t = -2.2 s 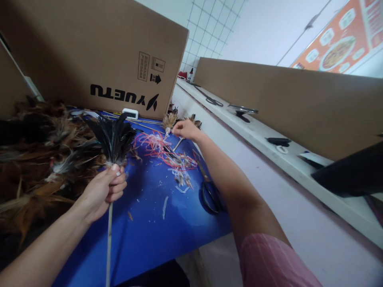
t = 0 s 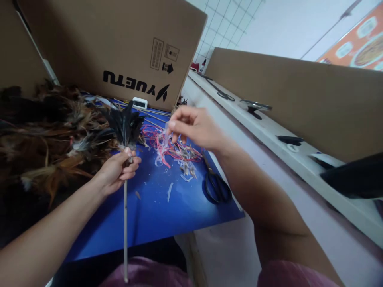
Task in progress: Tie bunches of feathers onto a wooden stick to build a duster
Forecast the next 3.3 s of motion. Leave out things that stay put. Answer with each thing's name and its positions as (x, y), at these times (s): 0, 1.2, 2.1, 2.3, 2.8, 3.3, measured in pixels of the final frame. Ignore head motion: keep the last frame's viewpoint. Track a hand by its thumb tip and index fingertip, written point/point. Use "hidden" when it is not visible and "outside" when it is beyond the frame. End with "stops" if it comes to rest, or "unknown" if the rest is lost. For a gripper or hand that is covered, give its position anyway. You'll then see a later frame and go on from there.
black feather duster on wooden stick: (126, 149) (123, 146) (111, 140) (121, 144) (130, 150) (137, 154)
white plastic tying string: (164, 143) (144, 150) (141, 144) (137, 148) (139, 158) (150, 156)
tangle of red and white strings: (171, 148) (163, 143) (171, 145) (164, 148) (175, 146) (175, 146)
left hand: (133, 152)/(135, 156) (132, 147)/(129, 154) (114, 139)/(115, 146) (128, 147)/(126, 152) (136, 152)/(137, 158) (142, 157)/(140, 164)
right hand: (167, 123)/(172, 128) (167, 147)/(167, 147) (191, 144)/(191, 144) (180, 145)/(178, 130) (148, 159)/(146, 160) (161, 146)/(162, 148)

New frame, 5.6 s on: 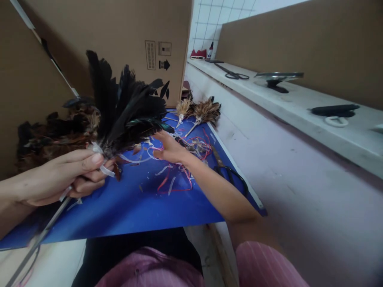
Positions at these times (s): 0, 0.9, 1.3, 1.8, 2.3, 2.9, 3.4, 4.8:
black feather duster on wooden stick: (103, 153) (123, 156) (124, 144) (124, 173) (119, 147) (92, 133) (23, 118) (142, 159)
white plastic tying string: (126, 158) (125, 160) (131, 153) (138, 157) (126, 159) (120, 143) (60, 119) (143, 161)
left hand: (99, 161)/(96, 163) (126, 159)/(119, 168) (115, 150)/(115, 150) (116, 165)/(115, 171) (123, 157)/(123, 157) (102, 136)/(92, 142) (50, 129)/(35, 133) (148, 161)/(141, 167)
right hand: (153, 153)/(144, 139) (131, 163)/(128, 169) (139, 156)/(137, 160) (146, 148)/(146, 151) (134, 165)/(135, 169) (155, 157)/(154, 162) (181, 139)/(180, 142) (149, 160)/(149, 163)

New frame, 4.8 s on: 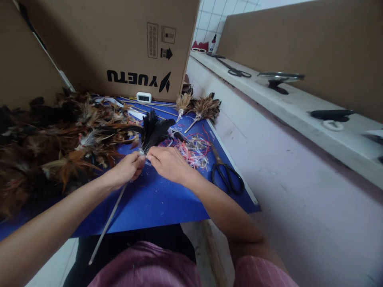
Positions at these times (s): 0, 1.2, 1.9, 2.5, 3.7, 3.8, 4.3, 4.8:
black feather duster on wooden stick: (142, 154) (142, 168) (143, 159) (150, 154) (150, 162) (150, 162) (151, 164) (151, 165)
white plastic tying string: (144, 156) (143, 169) (144, 161) (150, 157) (151, 168) (147, 167) (152, 164) (152, 165)
left hand: (148, 157)/(141, 162) (142, 173)/(145, 178) (148, 158)/(147, 164) (152, 157)/(146, 154) (150, 166)/(151, 167) (150, 166)/(152, 167) (150, 165)/(153, 166) (149, 163)/(148, 163)
right hand: (150, 155)/(149, 159) (141, 160)/(151, 164) (147, 162)/(149, 166) (151, 159)/(155, 161) (151, 164)/(155, 165) (152, 164)/(156, 165) (153, 165)/(156, 164) (148, 165)/(158, 167)

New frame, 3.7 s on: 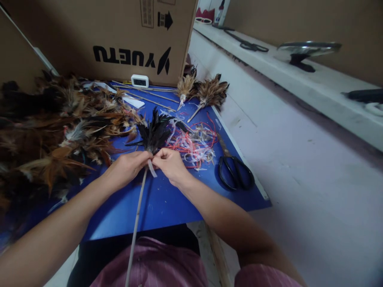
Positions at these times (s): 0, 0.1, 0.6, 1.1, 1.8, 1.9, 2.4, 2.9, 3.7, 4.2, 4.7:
black feather duster on wooden stick: (150, 158) (149, 158) (150, 160) (151, 162) (152, 165) (151, 166) (152, 166) (151, 166) (153, 165) stops
right hand: (151, 160)/(156, 161) (151, 161)/(156, 161) (152, 161)/(156, 160) (147, 163)/(159, 164) (156, 167)/(158, 170) (157, 168)/(158, 172) (157, 168)/(155, 172) (155, 171)/(153, 174) (154, 169)/(151, 171) (153, 164)/(152, 166) (153, 165)/(154, 164)

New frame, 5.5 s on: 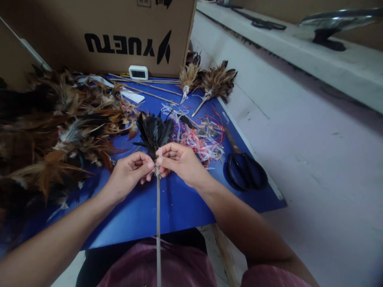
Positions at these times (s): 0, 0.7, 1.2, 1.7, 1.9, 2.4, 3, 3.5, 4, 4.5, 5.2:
left hand: (156, 165)/(151, 168) (157, 164)/(150, 166) (157, 171)/(154, 165) (153, 172)/(156, 163) (152, 171)/(156, 164) (153, 168)/(159, 165) (155, 170)/(153, 172) (153, 171)/(151, 173) (150, 169)/(151, 166) (146, 168)/(147, 167) (146, 168)/(146, 166)
right hand: (156, 161)/(159, 156) (157, 169)/(155, 172) stops

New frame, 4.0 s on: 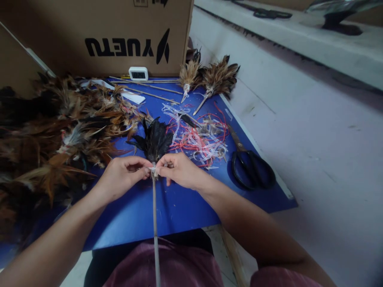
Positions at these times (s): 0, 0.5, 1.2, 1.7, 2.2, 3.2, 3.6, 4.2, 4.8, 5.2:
black feather duster on wooden stick: (154, 168) (152, 167) (152, 167) (151, 168) (147, 169) (147, 168) (146, 163) (145, 161) (142, 163) (148, 160)
white plastic tying string: (153, 169) (152, 168) (152, 167) (151, 168) (147, 168) (147, 168) (146, 162) (145, 159) (142, 161) (147, 159)
left hand: (151, 169)/(152, 167) (147, 169)/(149, 168) (147, 169)/(147, 166) (140, 168)/(143, 169) (136, 169)/(140, 170) (128, 172)/(131, 173) (131, 165)/(131, 167) (131, 159)/(127, 161) (138, 163)/(135, 160) (157, 164)/(147, 165)
right hand: (157, 171)/(157, 172) (157, 172)/(157, 173) (157, 171)/(157, 172) (159, 168)/(159, 170) (164, 163)/(158, 168) (167, 167)/(162, 177) (160, 167)/(158, 171) (153, 160)/(157, 164) (151, 163)/(154, 167) (155, 159)/(158, 164)

